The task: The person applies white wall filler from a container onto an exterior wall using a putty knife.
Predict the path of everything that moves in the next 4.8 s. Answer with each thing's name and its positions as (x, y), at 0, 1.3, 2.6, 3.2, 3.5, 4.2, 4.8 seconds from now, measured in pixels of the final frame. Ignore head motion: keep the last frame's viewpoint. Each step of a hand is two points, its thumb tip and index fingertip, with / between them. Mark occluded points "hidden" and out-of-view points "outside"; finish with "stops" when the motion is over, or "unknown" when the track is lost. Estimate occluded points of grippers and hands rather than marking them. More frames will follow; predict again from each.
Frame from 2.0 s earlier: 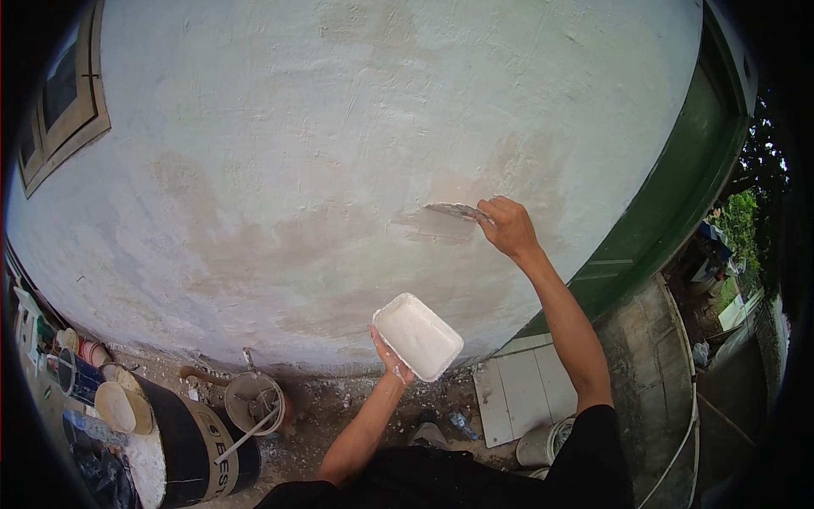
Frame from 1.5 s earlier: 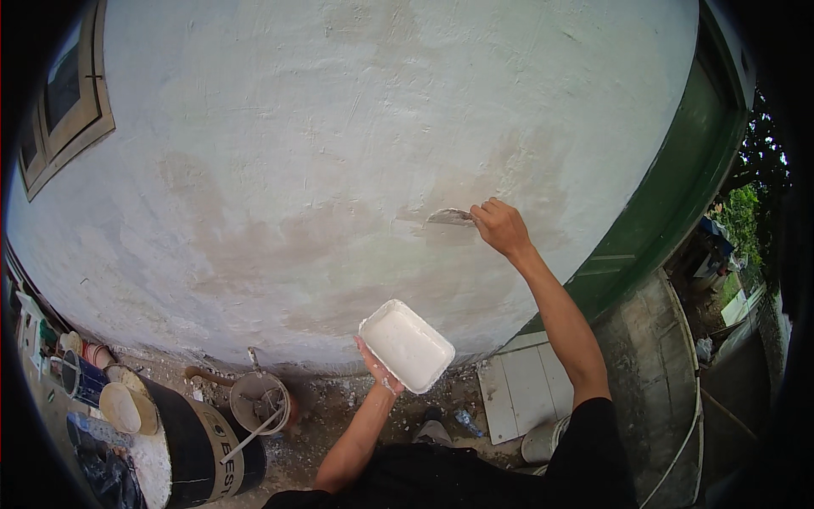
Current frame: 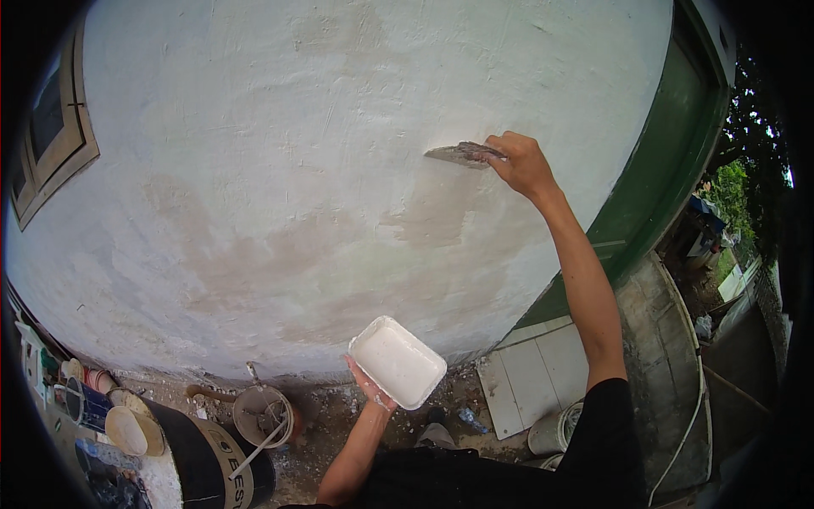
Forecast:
white rectangular filler tray: (397, 361) (440, 359) (442, 326) (425, 316) (399, 302) (371, 296) (350, 339)
wide putty knife with red handle: (464, 154) (462, 344) (461, 294) (439, 291) (404, 291) (348, 145) (348, 160)
left hand: (344, 357)/(379, 334) (397, 347)/(433, 328) (390, 323)/(427, 300) (368, 314)/(408, 286) (343, 303)/(382, 274) (311, 297)/(352, 268) (294, 342)/(328, 312)
right hand: (485, 155)/(489, 149) (467, 350)/(468, 344) (464, 302)/(467, 291) (446, 292)/(448, 283) (431, 295)/(432, 290) (367, 144)/(371, 136) (362, 156)/(363, 145)

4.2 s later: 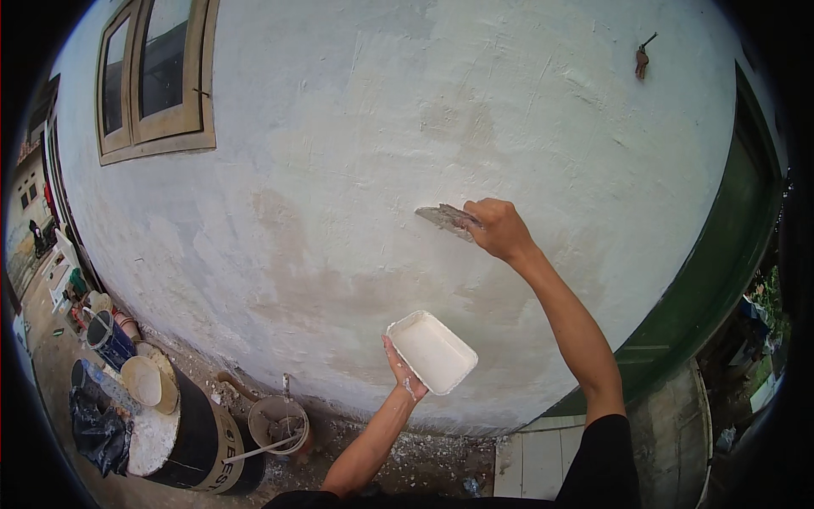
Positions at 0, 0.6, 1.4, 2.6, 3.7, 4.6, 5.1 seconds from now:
white rectangular filler tray: (431, 351) (400, 382) (391, 387) (367, 402) (420, 318) (402, 328) (381, 357)
wide putty knife with red handle: (449, 220) (447, 234) (445, 213) (371, 382) (419, 290) (479, 186) (455, 249)
left hand: (379, 338)/(420, 323) (349, 370)/(387, 354) (339, 380)/(375, 361) (325, 383)/(362, 378) (370, 301)/(414, 286) (349, 316)/(386, 299) (327, 346)/(363, 329)
right hand: (464, 223)/(470, 217) (460, 234)/(462, 225) (458, 213)/(463, 205) (376, 398)/(380, 392) (438, 309)/(437, 305) (498, 192)/(509, 185) (478, 252)/(482, 249)

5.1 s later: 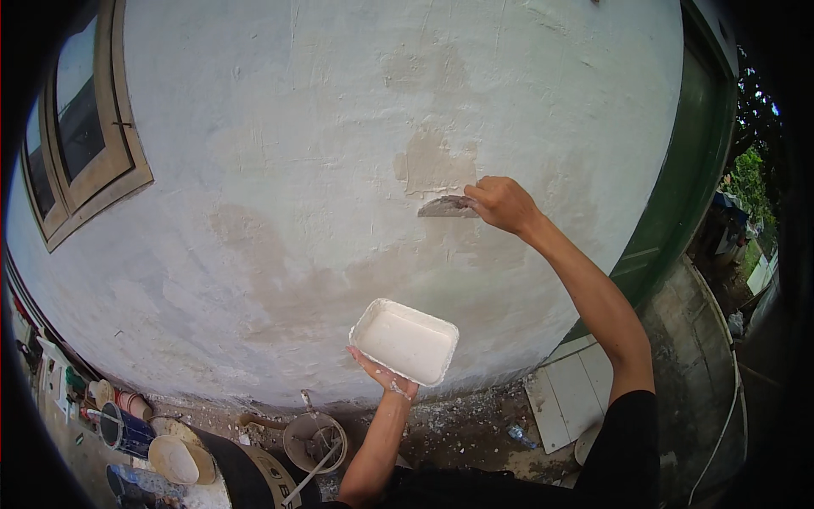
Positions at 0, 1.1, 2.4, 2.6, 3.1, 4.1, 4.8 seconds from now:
white rectangular filler tray: (404, 341) (398, 361) (406, 360) (412, 363) (409, 345) (402, 307) (370, 350)
wide putty knife with red handle: (448, 206) (422, 88) (418, 265) (414, 326) (401, 315) (382, 265) (421, 182)
left hand: (346, 350)/(375, 319) (343, 367)/(374, 337) (349, 366)/(383, 332) (356, 367)/(392, 334) (351, 352)/(382, 320) (335, 330)/(367, 283) (314, 370)/(337, 330)
right hand: (473, 202)/(476, 198) (440, 79)/(444, 66) (443, 250)/(450, 241) (427, 333)/(428, 322) (419, 316)/(411, 309) (407, 260)/(402, 255) (442, 191)/(451, 176)

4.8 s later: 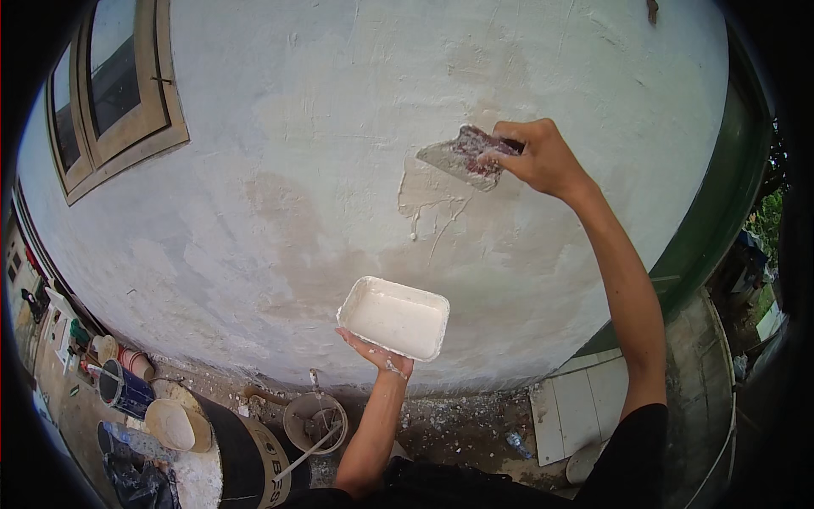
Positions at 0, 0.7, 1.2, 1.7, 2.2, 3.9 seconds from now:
white rectangular filler tray: (394, 318) (382, 342) (389, 346) (397, 350) (397, 356) (400, 361)
wide putty knife with red handle: (466, 155) (457, 117) (438, 213) (476, 42) (420, 188) (425, 210)
left hand: (336, 331)/(364, 296) (325, 356)/(355, 318) unknown
right hand: (484, 165)/(492, 153) (476, 111)/(477, 98) (456, 208)/(458, 199) (489, 40)/(500, 33) (438, 174)/(438, 175) (447, 203)/(446, 202)

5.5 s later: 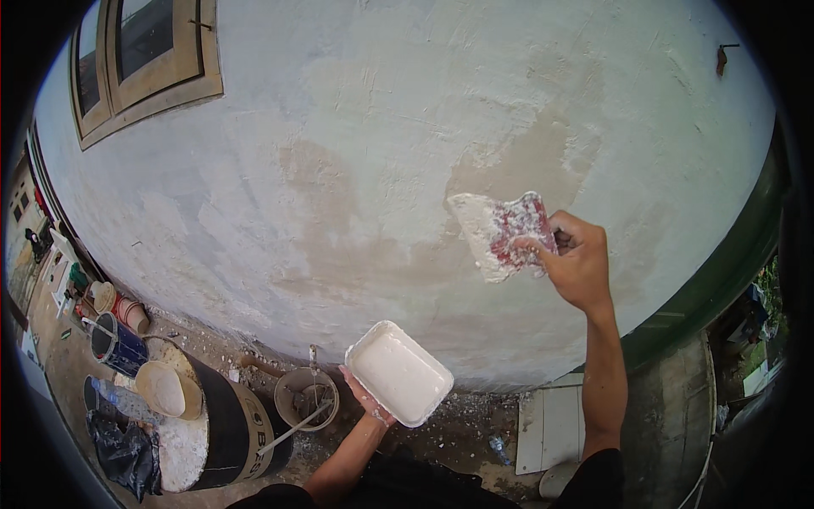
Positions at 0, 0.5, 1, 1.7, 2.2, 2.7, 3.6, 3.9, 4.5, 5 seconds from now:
white rectangular filler tray: hidden (378, 365) (366, 367) (367, 366) (372, 346) (375, 335) (345, 356) stops
wide putty knife with red handle: (506, 233) (384, 346) (377, 340) (357, 344) (354, 341) (401, 199) (416, 210) (458, 73) (413, 155) (409, 241)
right hand: (522, 238)/(537, 240) (395, 349)/(406, 342) (378, 350)/(388, 344) (371, 371)/(368, 367) (372, 368)/(368, 366) (428, 214)/(435, 210) (446, 207)/(445, 203) (472, 75)/(482, 58) (437, 152)/(439, 143) (429, 241)/(435, 232)

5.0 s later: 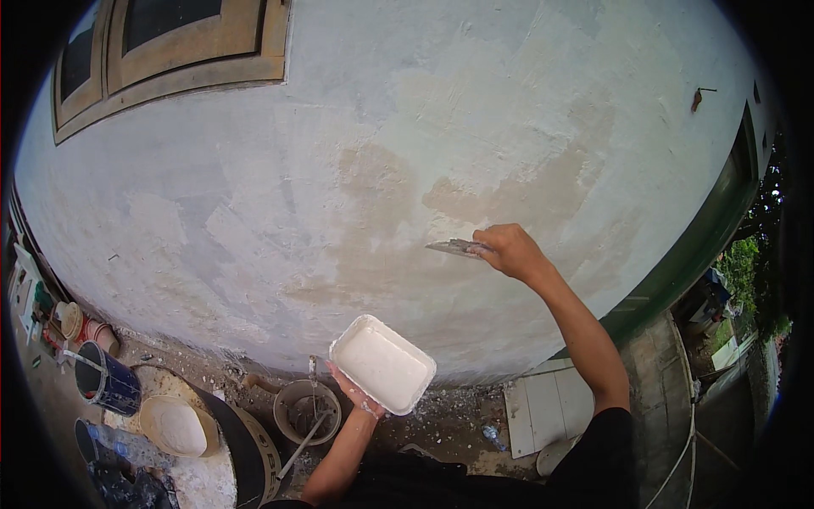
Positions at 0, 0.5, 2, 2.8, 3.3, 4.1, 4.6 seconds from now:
white rectangular filler tray: (382, 364) (388, 364) (408, 348) (414, 333) (392, 356) (387, 369) (390, 374)
wide putty knife with red handle: (457, 247) (526, 117) (429, 324) (453, 212) (432, 264) (429, 251) (510, 133)
left hand: (325, 363)/(358, 337) (331, 362)/(367, 335) (353, 339)/(391, 318) (361, 326)/(396, 307) (338, 351)/(374, 330) (330, 366)/(365, 341) (330, 370)/(369, 344)
right hand: (475, 246)/(480, 239) (542, 125)/(554, 120) (437, 335)/(440, 320) (469, 212)/(476, 205) (456, 266)/(456, 262) (448, 251)/(453, 245) (523, 137)/(534, 135)

